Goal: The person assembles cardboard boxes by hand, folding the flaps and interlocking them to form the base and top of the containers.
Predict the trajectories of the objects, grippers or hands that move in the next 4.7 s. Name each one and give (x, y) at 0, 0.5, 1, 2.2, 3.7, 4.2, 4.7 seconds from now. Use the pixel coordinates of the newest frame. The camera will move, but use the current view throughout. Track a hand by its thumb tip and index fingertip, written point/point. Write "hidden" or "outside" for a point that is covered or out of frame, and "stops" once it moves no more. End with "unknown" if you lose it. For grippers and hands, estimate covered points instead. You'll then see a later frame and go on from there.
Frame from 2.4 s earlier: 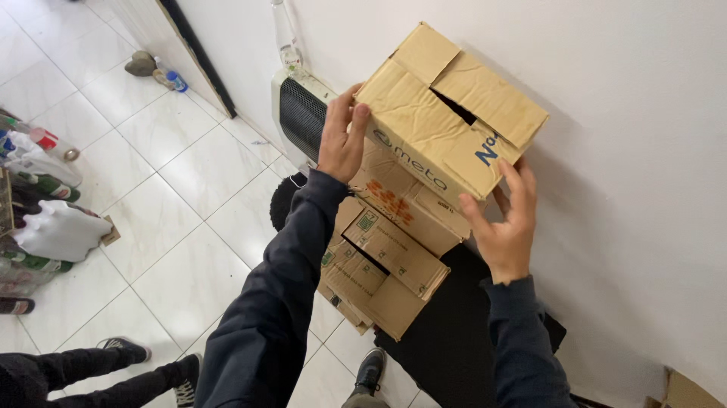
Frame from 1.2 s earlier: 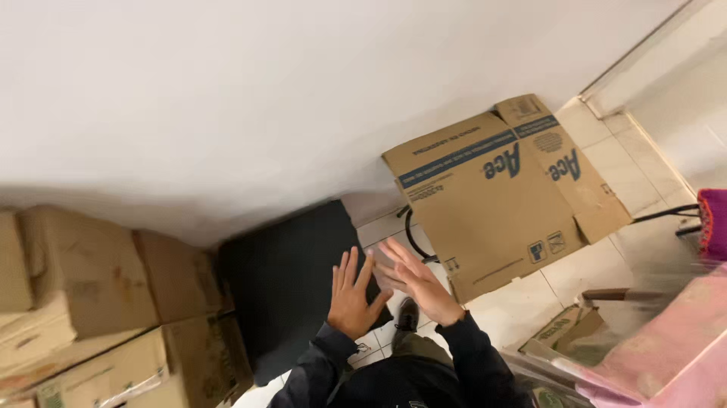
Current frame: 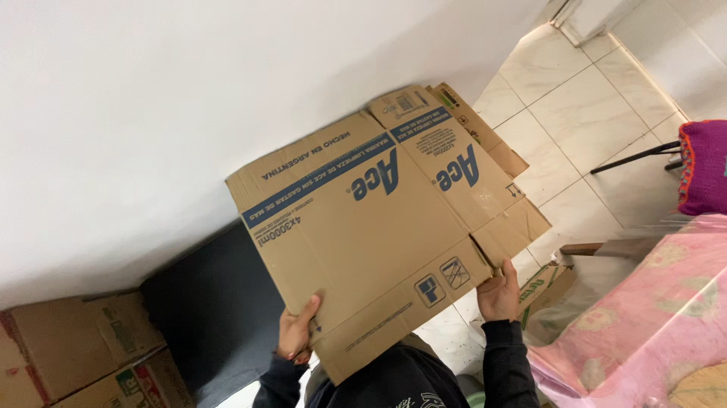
Ace cardboard box with blue print: (381, 227) (310, 309) (253, 350) (112, 370) (154, 370) (186, 369) (156, 361)
left hand: (316, 296)/(314, 287) (229, 393)/(239, 377) outside outside (88, 378)/(34, 400) (137, 377)/(118, 355) (146, 379)/(82, 344)
right hand: (507, 258)/(496, 251) (397, 309)/(392, 290) (335, 294)/(341, 293) (195, 318)/(212, 242) (266, 305)/(253, 272) (228, 327)/(228, 279) (210, 334)/(259, 283)

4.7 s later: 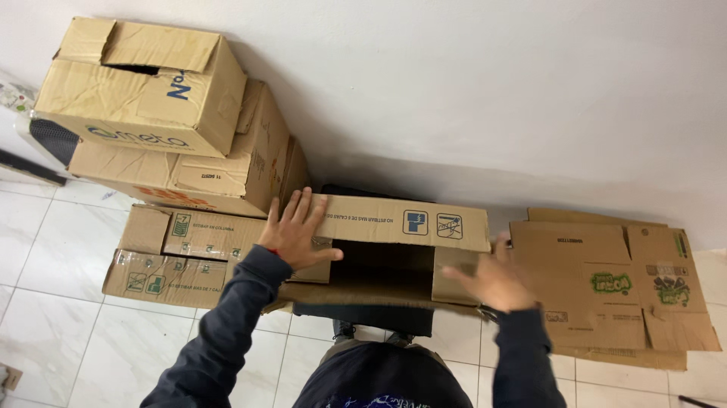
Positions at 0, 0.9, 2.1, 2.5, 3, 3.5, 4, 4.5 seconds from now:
Ace cardboard box with blue print: (392, 255) (388, 261) (403, 257) (426, 275) (412, 274) (417, 273) (397, 267) (400, 267)
left hand: (343, 257)/(326, 198) (379, 222)/(398, 202) (355, 279)/(288, 228) (365, 299)/(314, 236) (356, 270)/(325, 234) (352, 281)/(326, 232) (300, 247)/(290, 247) (289, 247)/(280, 252)
right hand: (441, 269)/(480, 262) (437, 273)/(482, 236) (505, 253)/(517, 239) (523, 269)/(530, 263) (498, 267)/(513, 258) (498, 255)/(528, 228) (457, 302)/(497, 228) (425, 299)/(442, 231)

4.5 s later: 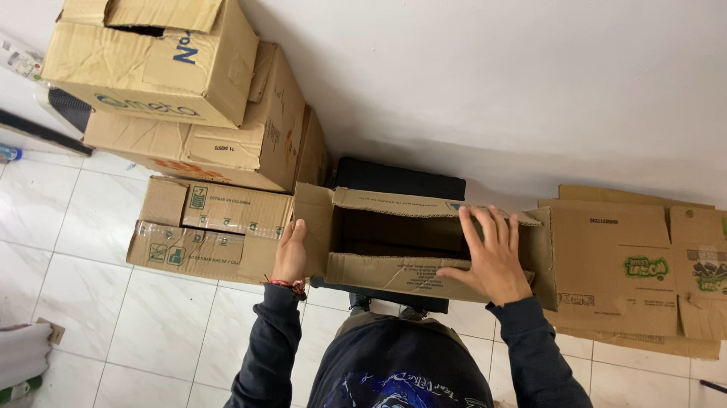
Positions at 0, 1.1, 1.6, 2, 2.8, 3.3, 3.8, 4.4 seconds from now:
Ace cardboard box with blue print: (415, 244) (415, 242) (421, 240) (417, 235) (426, 245) (432, 252) stops
left hand: (302, 220)/(293, 225) (431, 247)/(400, 191) (439, 196)/(391, 189) (445, 178)/(396, 194) (390, 235)/(390, 231) (393, 218)/(376, 213) (400, 219)/(386, 212) (359, 233)/(341, 210)
right hand: (439, 276)/(461, 208) (503, 247)/(515, 225) (519, 249)/(524, 233) (509, 252)/(517, 237) (407, 262)/(407, 244) (403, 250)/(407, 259) (393, 273)/(402, 257) (499, 247)/(530, 247)

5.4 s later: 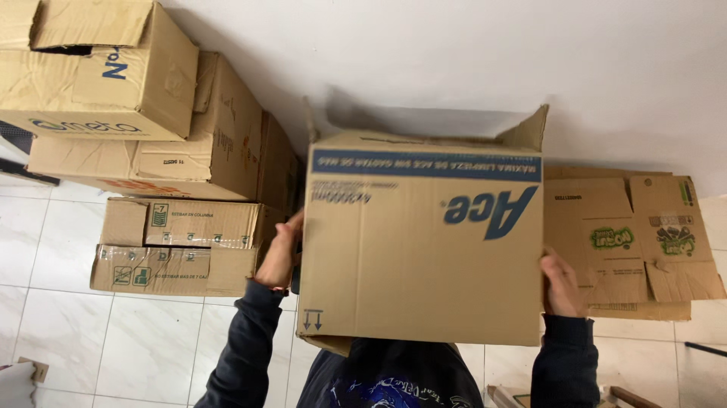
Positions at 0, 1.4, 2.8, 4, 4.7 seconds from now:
Ace cardboard box with blue print: (423, 238) (400, 223) (393, 216) (404, 224) (424, 236)
left hand: (280, 212)/(316, 204) (379, 253)/(346, 203) (422, 157)/(369, 158) (410, 212)/(372, 201) (371, 208)/(357, 218)
right hand: (534, 251)/(530, 239) (472, 204)/(493, 196) (493, 226)/(493, 234) (435, 223)/(464, 209) (380, 245)/(389, 247)

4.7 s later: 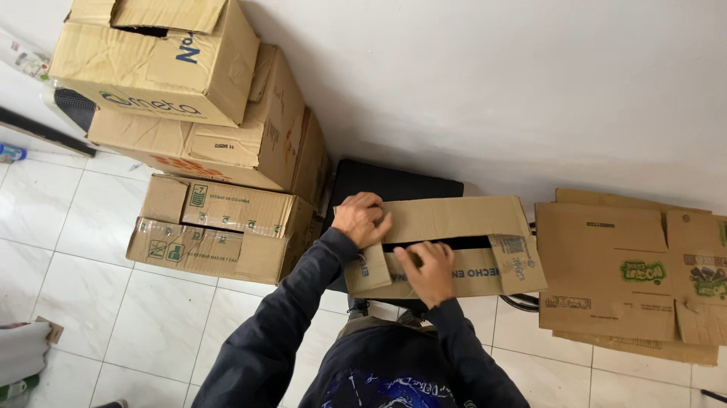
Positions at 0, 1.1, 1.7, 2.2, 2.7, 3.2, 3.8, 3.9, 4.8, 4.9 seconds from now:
Ace cardboard box with blue print: (443, 247) (436, 246) (435, 263) (429, 316) (351, 367) (199, 395) (130, 350) (131, 337) (182, 264) (188, 258)
left hand: (393, 213)/(378, 221) (385, 258)/(341, 215) (371, 245)/(348, 222) (359, 305)/(328, 273) (269, 381)/(239, 348) outside/(94, 395) (56, 364)/(58, 367) (67, 354)/(70, 357) (153, 271)/(137, 271) (163, 267)/(143, 264)
right hand: (398, 250)/(406, 254) (502, 237)/(541, 227) (505, 250)/(533, 269) (493, 296)/(517, 293) (424, 329)/(427, 311) (264, 346)/(299, 330) (167, 328)/(215, 303) (164, 322)/(213, 298) (206, 257)/(237, 259) (213, 254)/(241, 255)

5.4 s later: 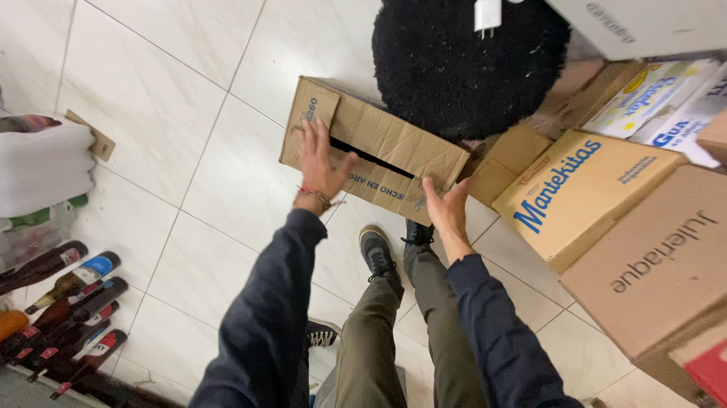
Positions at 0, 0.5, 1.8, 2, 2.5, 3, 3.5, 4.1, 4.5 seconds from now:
Ace cardboard box with blue print: (373, 151) (390, 232) hidden hidden hidden hidden hidden hidden hidden
left hand: (358, 154)/(320, 115) (474, 352)/(495, 317) outside outside outside outside outside outside outside
right hand: (426, 176)/(468, 180) (468, 329)/(449, 279) outside outside outside outside outside outside outside

